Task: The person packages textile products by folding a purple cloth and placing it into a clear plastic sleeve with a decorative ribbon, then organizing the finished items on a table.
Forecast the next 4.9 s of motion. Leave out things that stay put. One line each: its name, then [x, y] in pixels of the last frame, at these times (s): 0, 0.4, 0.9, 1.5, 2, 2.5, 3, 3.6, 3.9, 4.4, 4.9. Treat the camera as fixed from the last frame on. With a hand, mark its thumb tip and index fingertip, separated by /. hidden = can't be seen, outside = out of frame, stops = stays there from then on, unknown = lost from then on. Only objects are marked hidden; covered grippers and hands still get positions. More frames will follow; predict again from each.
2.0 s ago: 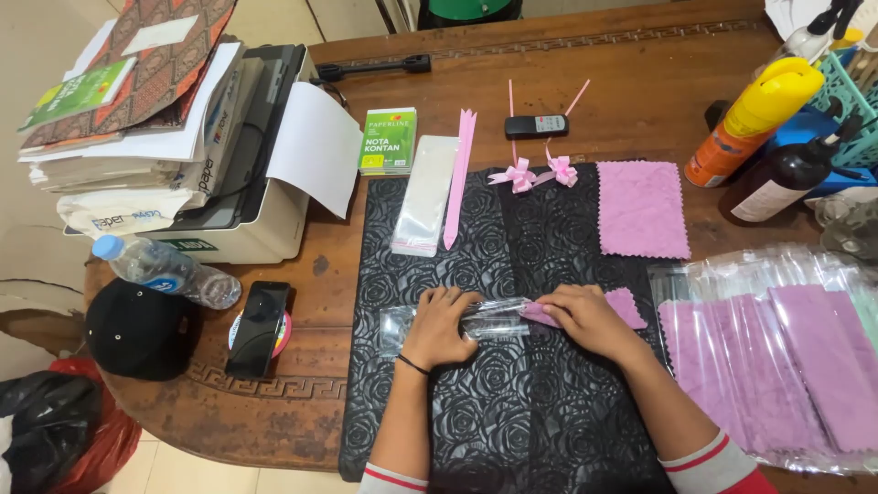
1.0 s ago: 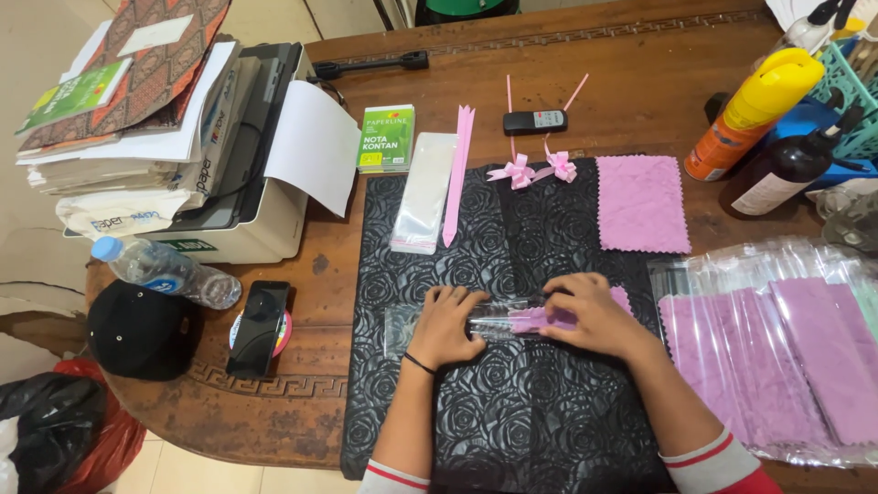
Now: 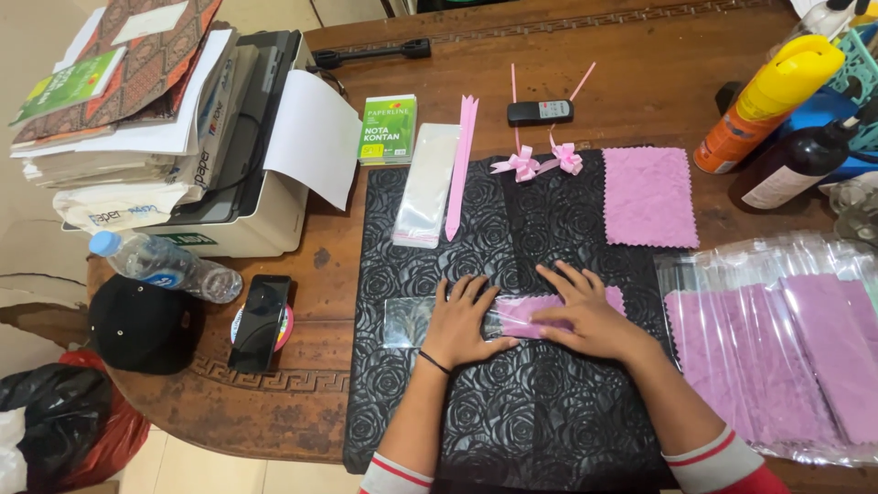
purple cloth with zigzag edges: [562, 313] [555, 315] [546, 323] [533, 323] [519, 320] [509, 319] [476, 317] [449, 312] [441, 312] [434, 312] [443, 313]
clear plastic sleeve: [458, 321] [454, 318] [454, 318] [445, 317] [441, 316] [444, 313] [442, 315] [446, 312] [446, 313] [446, 312] [457, 313]
right hand: [538, 335]/[529, 321] [527, 379]/[511, 336] [532, 375]/[516, 330] [538, 359]/[529, 322] [544, 339]/[542, 311] [528, 337]/[515, 325] [525, 361]/[517, 323] [511, 378]/[506, 331] [514, 373]/[510, 327] [504, 372]/[495, 321] [543, 306]/[544, 293]

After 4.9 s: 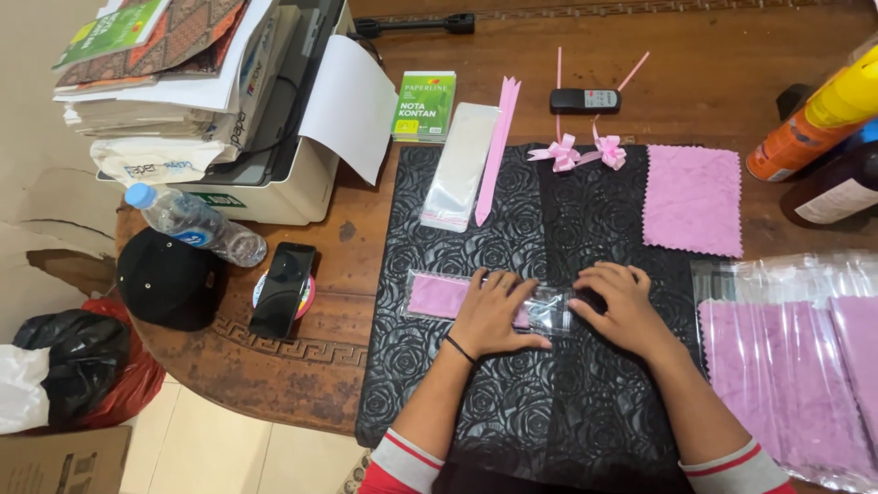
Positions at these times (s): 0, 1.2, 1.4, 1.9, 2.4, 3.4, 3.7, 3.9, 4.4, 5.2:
purple cloth with zigzag edges: [471, 301] [532, 401] [562, 462] outside outside outside stops
clear plastic sleeve: [484, 302] [516, 380] [547, 440] outside outside outside stops
left hand: [547, 345]/[535, 282] [533, 424]/[494, 336] [544, 426]/[526, 408] outside/[589, 400] [553, 415]/[549, 397] [465, 319]/[444, 285] [489, 245]/[447, 215] [484, 240]/[439, 212] [485, 241]/[441, 210] [537, 293]/[533, 279]
right hand: [572, 303]/[574, 290] [560, 406]/[556, 394] outside/[584, 465] outside outside [633, 376]/[633, 348] [572, 271]/[591, 236] [568, 251]/[592, 220] [569, 252]/[592, 221] [654, 250]/[655, 235]

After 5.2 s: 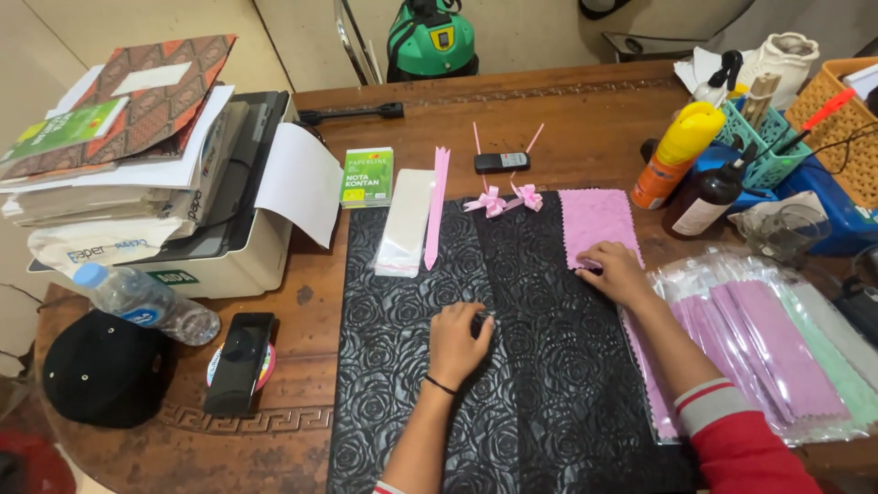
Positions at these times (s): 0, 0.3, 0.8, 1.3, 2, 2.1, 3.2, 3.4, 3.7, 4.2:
purple cloth with pale backing: [599, 228] [597, 227] [603, 206] [536, 350] [523, 348] [525, 346] [520, 328] stops
left hand: [489, 319]/[484, 308] [499, 332]/[492, 318] [497, 322]/[489, 312] [539, 382]/[514, 302] [471, 314]/[457, 292] [491, 332]/[486, 317] [508, 369]/[511, 356] [492, 346]/[496, 340] [483, 339]/[482, 333] [481, 332]/[470, 331]
right hand: [578, 272]/[576, 260] [575, 261]/[575, 260] [641, 185]/[638, 186] [541, 322]/[537, 321] [559, 307]/[556, 293] [544, 337]/[539, 333] [552, 351]/[545, 337] [551, 327]/[545, 317] [553, 312]/[554, 304] [549, 306]/[555, 300]

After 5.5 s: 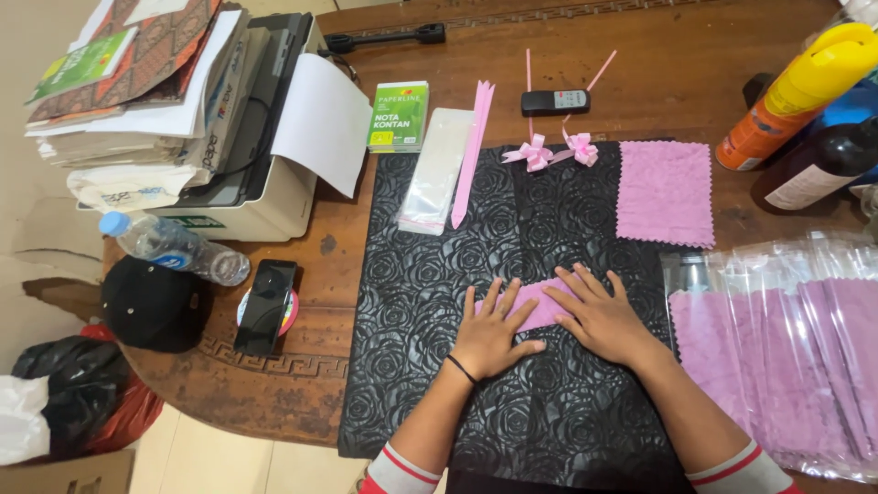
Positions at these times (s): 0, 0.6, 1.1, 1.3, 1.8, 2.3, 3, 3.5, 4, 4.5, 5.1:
clear plastic sleeve: [436, 170] [436, 170] [436, 170] [436, 170] [436, 170] [438, 171] [440, 171] [437, 173] [439, 172] [434, 190] [419, 211]
left hand: [545, 348]/[534, 303] [448, 250]/[443, 238] [429, 222]/[421, 221] [424, 216]/[418, 218] [436, 214]/[419, 198] [427, 219]/[421, 223] [416, 214]/[416, 209] [407, 208]/[405, 200] [409, 203]/[408, 201] [419, 201]/[410, 197] [392, 193]/[382, 190]

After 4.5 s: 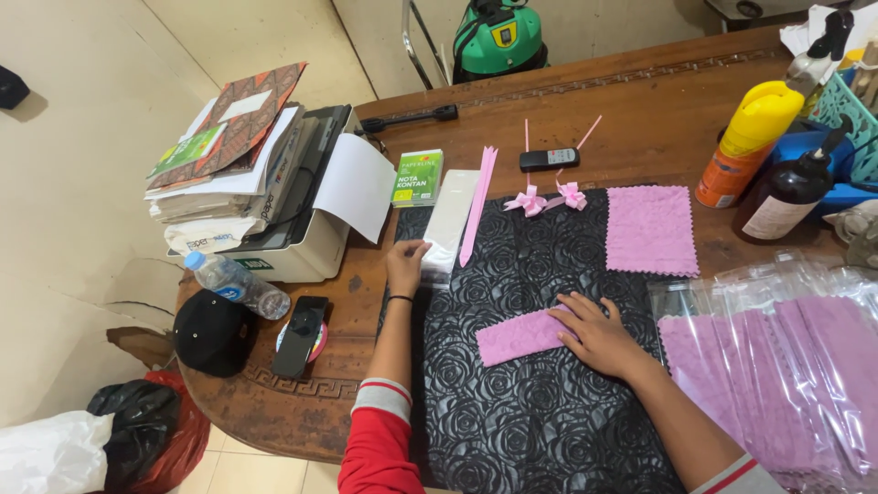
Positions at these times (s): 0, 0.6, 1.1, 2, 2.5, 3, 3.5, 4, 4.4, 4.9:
clear plastic sleeve: [444, 236] [427, 250] [434, 289] [451, 323] [463, 312] [510, 324] [545, 287] [519, 298] [516, 303] [510, 315]
left hand: [430, 244]/[423, 241] [402, 234]/[395, 232] [396, 259]/[402, 262] [419, 289]/[423, 290] [443, 284]/[443, 282] [479, 322]/[487, 308] [515, 325]/[511, 313] [500, 308]/[495, 301] [483, 315]/[476, 314] [483, 315]/[470, 315]
right hand: [558, 334]/[550, 314] [550, 339]/[546, 312] [545, 339]/[543, 307] [599, 313]/[621, 308] [541, 340]/[541, 312] [513, 324]/[510, 306] [583, 281]/[569, 272] [572, 286]/[578, 261] [563, 300]/[574, 268] [555, 306]/[564, 273]

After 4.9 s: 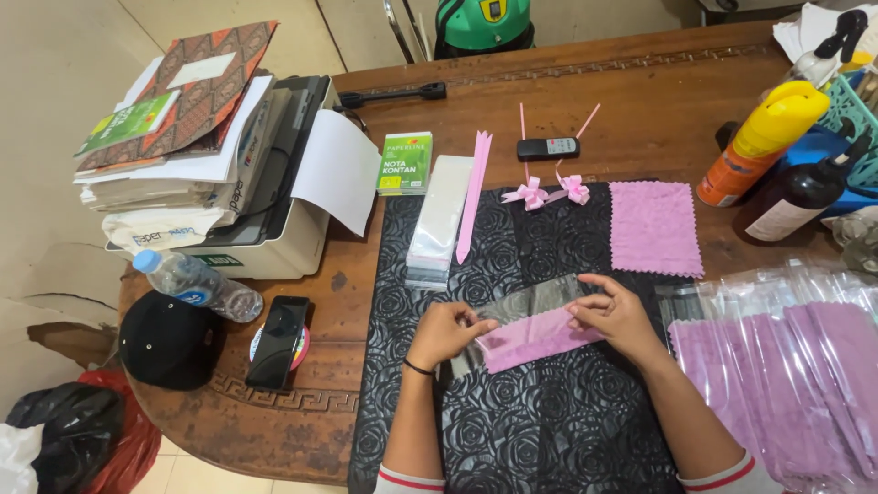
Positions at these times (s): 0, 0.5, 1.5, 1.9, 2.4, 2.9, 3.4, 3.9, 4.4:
clear plastic sleeve: [521, 324] [527, 319] [503, 322] [510, 328] [508, 324] [510, 315] [518, 319] stops
left hand: [495, 326]/[479, 325] [495, 327]/[492, 323] [518, 330]/[512, 325] [521, 333]/[514, 328] [521, 331]/[513, 324] [515, 346]/[501, 319] [475, 334]/[475, 308] [470, 322]/[462, 289] [475, 321]/[458, 292]
right hand: [570, 315]/[577, 278] [574, 315]/[582, 278] [561, 328]/[556, 307] [560, 328]/[558, 297] [556, 344]/[550, 307] [566, 320]/[562, 326] [581, 303]/[575, 310] [575, 307]/[569, 315] [573, 308]/[566, 312]

